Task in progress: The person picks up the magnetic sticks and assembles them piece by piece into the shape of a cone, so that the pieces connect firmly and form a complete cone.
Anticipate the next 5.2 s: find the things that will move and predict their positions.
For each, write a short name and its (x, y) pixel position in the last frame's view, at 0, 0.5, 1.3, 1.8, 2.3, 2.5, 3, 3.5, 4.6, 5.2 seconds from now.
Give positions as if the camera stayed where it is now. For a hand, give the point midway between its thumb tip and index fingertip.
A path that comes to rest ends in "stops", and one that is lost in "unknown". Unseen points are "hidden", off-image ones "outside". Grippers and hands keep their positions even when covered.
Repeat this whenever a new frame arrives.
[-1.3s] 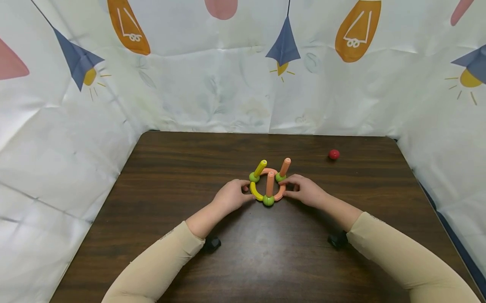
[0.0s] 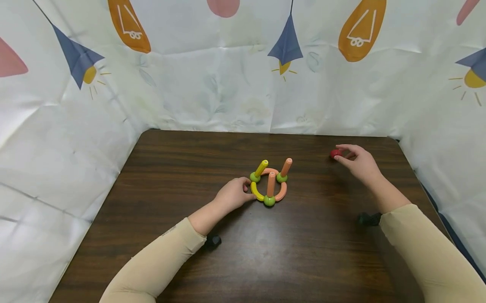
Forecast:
red magnetic ball: (335, 154) (334, 155) (333, 155) (330, 157) (314, 154) (306, 153) (292, 154) stops
right hand: (330, 152) (333, 151) (326, 154) (322, 157) (306, 154) (297, 154) (283, 156) stops

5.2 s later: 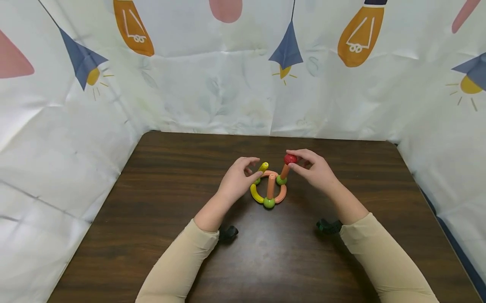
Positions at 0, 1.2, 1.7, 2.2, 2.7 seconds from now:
red magnetic ball: (290, 159) (272, 162) stops
left hand: (254, 168) (259, 170) (258, 170) (257, 178) (263, 189)
right hand: (281, 159) (262, 164) stops

